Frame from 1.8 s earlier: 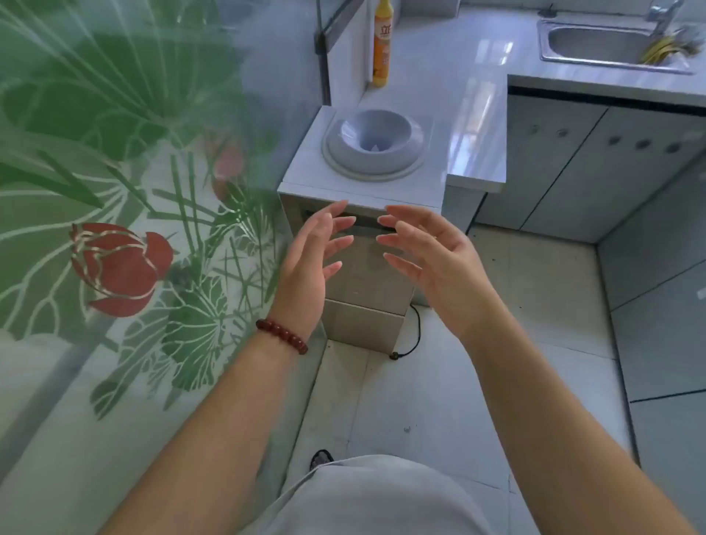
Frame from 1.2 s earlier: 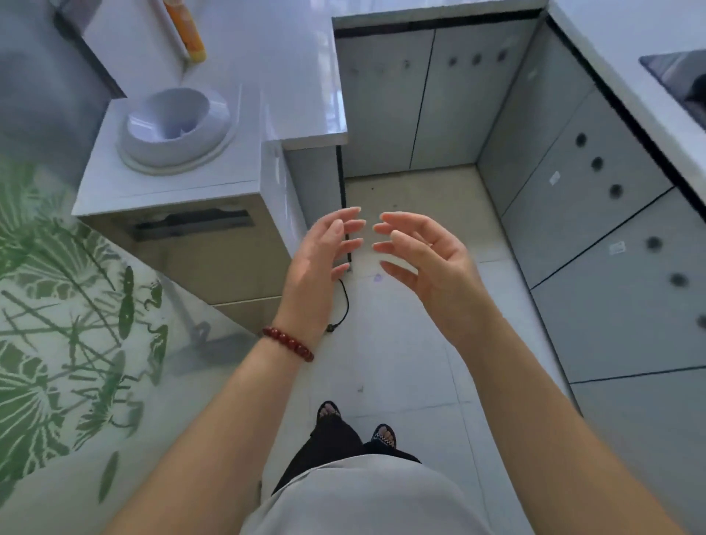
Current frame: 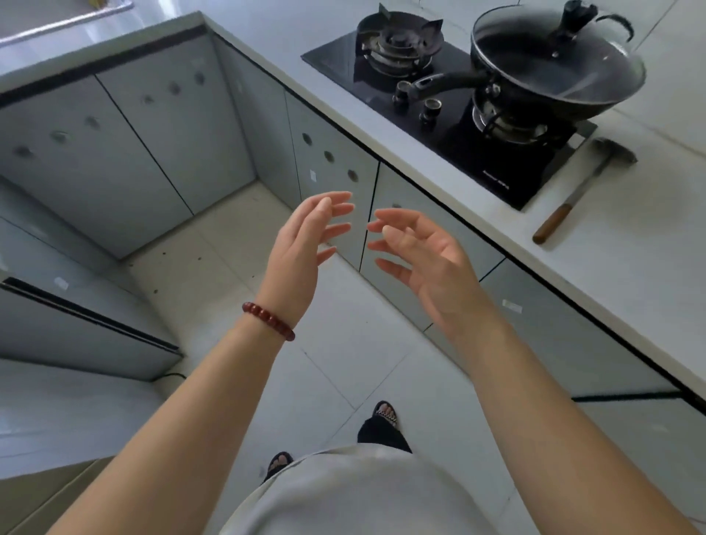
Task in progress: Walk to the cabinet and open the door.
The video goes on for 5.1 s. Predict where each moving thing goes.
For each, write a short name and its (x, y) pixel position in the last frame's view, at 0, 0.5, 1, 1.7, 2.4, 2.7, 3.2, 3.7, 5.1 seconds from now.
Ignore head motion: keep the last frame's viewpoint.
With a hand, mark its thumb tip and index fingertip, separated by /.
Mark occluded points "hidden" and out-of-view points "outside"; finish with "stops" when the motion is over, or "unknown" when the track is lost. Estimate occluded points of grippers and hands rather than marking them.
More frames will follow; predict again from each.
left hand: (328, 202)/(356, 197) (352, 152)/(370, 151) (220, 39)/(241, 42) outside outside outside outside outside (58, 178)/(53, 175)
right hand: (381, 233)/(373, 218) (396, 159)/(385, 151) (258, 40)/(250, 39) outside outside outside outside outside (64, 170)/(58, 178)

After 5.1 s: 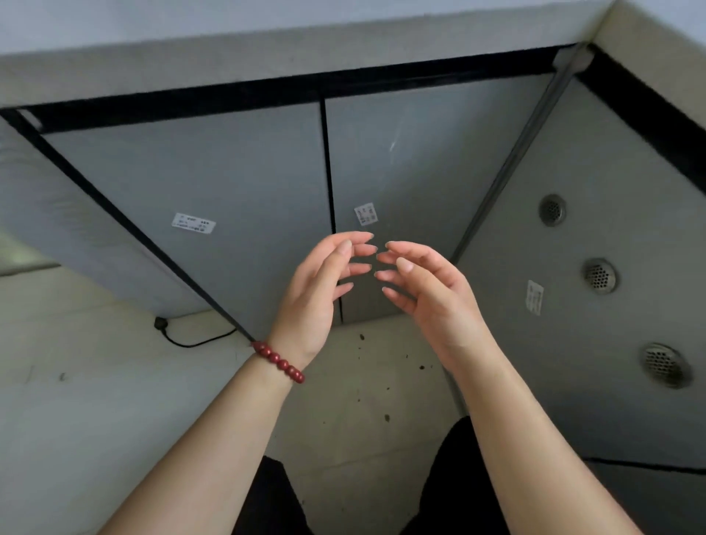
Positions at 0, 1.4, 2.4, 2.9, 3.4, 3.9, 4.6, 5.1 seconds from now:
grey cabinet door with a small square sticker: (414, 193) (414, 193) (414, 193) (397, 232) (397, 252) (393, 265) (418, 312) (460, 328)
left hand: (349, 243)/(380, 237) (302, 187)/(339, 175) (261, 135)/(302, 121) (232, 153)/(284, 137) (250, 130)/(305, 114) (250, 119)/(326, 117) (321, 202)/(408, 166) (427, 226)/(495, 192)
right hand: (397, 262)/(385, 246) (361, 212)/(352, 191) (374, 108)/(361, 89) (366, 109)/(353, 74) (400, 156)/(372, 101) (420, 169)/(413, 127) (510, 279)/(496, 244) (619, 333)/(565, 283)

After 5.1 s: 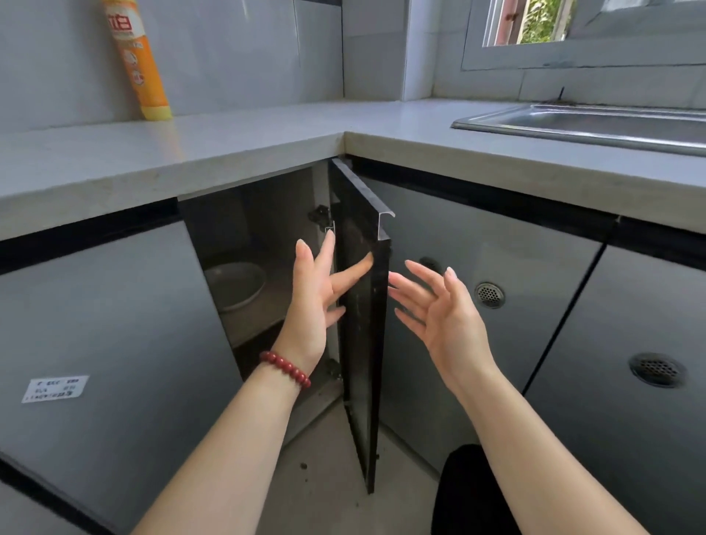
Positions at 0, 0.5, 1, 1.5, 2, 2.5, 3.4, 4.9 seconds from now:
grey cabinet door with a small square sticker: (361, 320) (412, 303) (422, 291) (398, 268) stops
grey cabinet door with a rectangular sticker: (110, 370) (110, 370) (110, 370) (110, 370) (110, 370) (110, 370) (144, 388) (76, 521)
left hand: (299, 242)/(333, 224) (384, 233)/(403, 218) (386, 234)/(404, 221) (333, 250)/(356, 234) (214, 277)/(241, 257) (133, 306)/(165, 285) (118, 338)/(149, 308) outside
right hand: (441, 269)/(402, 261) (492, 257)/(455, 245) (503, 259)/(470, 242) (433, 268)/(412, 253) (296, 275)/(279, 268) (223, 276)/(209, 273) (248, 270)/(219, 279) (180, 423)/(106, 510)

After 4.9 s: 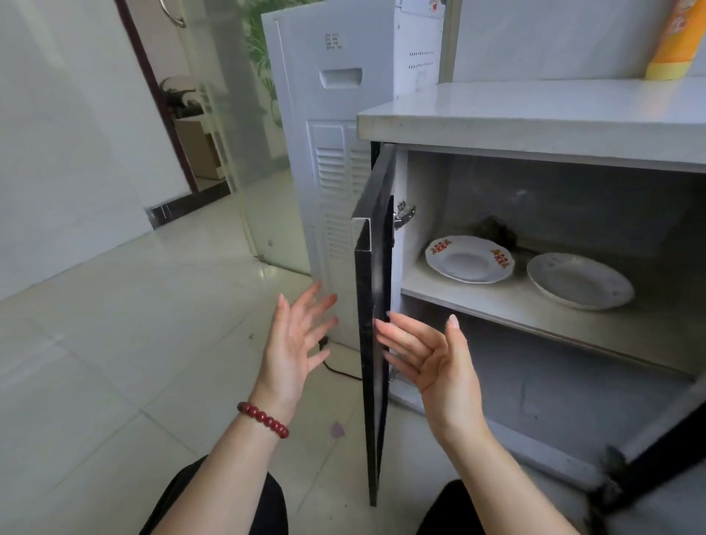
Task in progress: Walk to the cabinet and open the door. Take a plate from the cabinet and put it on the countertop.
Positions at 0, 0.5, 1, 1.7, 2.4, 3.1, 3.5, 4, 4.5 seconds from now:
grey cabinet door with a rectangular sticker: (375, 314) (343, 302) (337, 256) stops
left hand: (284, 294)/(329, 277) (238, 285)/(290, 272) (239, 300)/(296, 287) (398, 287)/(416, 272) (446, 242)/(469, 240) (419, 247)/(437, 249) (424, 244)/(440, 250) (421, 243)/(438, 249) (420, 252)/(439, 258)
right hand: (443, 318)/(384, 320) (391, 303)/(340, 303) (388, 302)/(340, 303) (456, 303)/(434, 295) (536, 268)/(509, 262) (539, 271)/(516, 266) (534, 270)/(517, 267) (528, 267)/(511, 264) (542, 276)/(520, 272)

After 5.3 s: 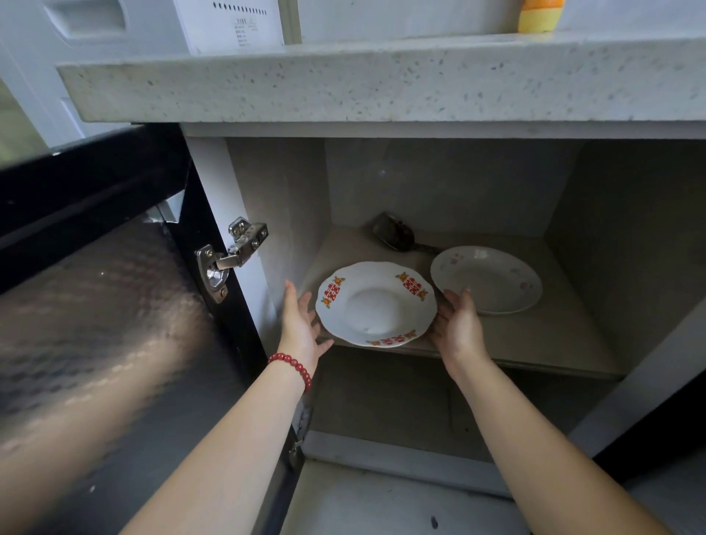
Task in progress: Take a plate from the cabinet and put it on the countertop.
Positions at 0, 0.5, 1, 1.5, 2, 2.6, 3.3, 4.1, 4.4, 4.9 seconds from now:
white scalloped plate with red patterns: (376, 303) (378, 310) (383, 319) (410, 332) (448, 207) outside outside (411, 8) (410, 17) (408, 18)
left hand: (291, 280)/(315, 289) (293, 273)/(316, 284) (294, 272)/(320, 286) (254, 242)/(305, 276) unknown
right hand: (459, 289)/(441, 289) (461, 290)/(443, 291) (465, 291)/(447, 295) (551, 273)/(520, 299) outside unknown

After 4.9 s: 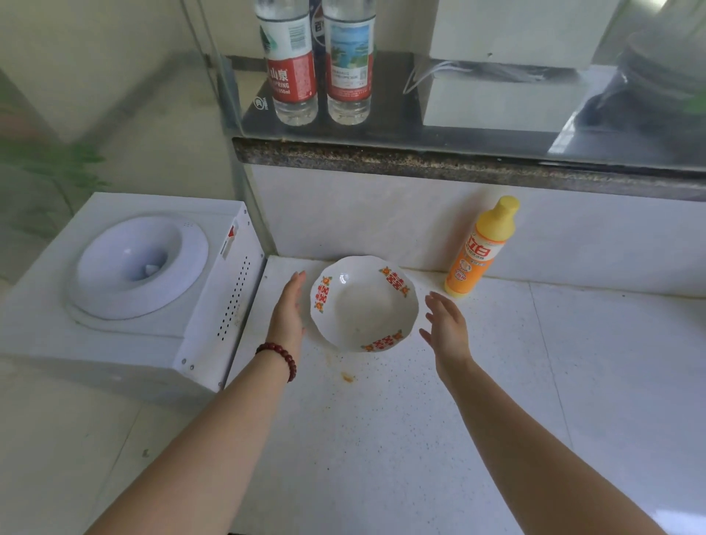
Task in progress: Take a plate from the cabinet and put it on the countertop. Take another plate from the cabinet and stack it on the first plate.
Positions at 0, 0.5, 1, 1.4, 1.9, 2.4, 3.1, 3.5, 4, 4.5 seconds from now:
left hand: (298, 274)/(300, 271) (258, 455)/(282, 413) outside outside outside outside/(409, 529) (381, 450)/(398, 442) (384, 438)/(398, 424) (381, 431)/(396, 419) (372, 453)/(384, 435)
right hand: (428, 298)/(430, 292) (431, 490)/(430, 466) outside outside outside outside/(443, 528) (454, 461)/(438, 451) (456, 452)/(442, 442) (457, 449)/(443, 428) (460, 467)/(445, 445)

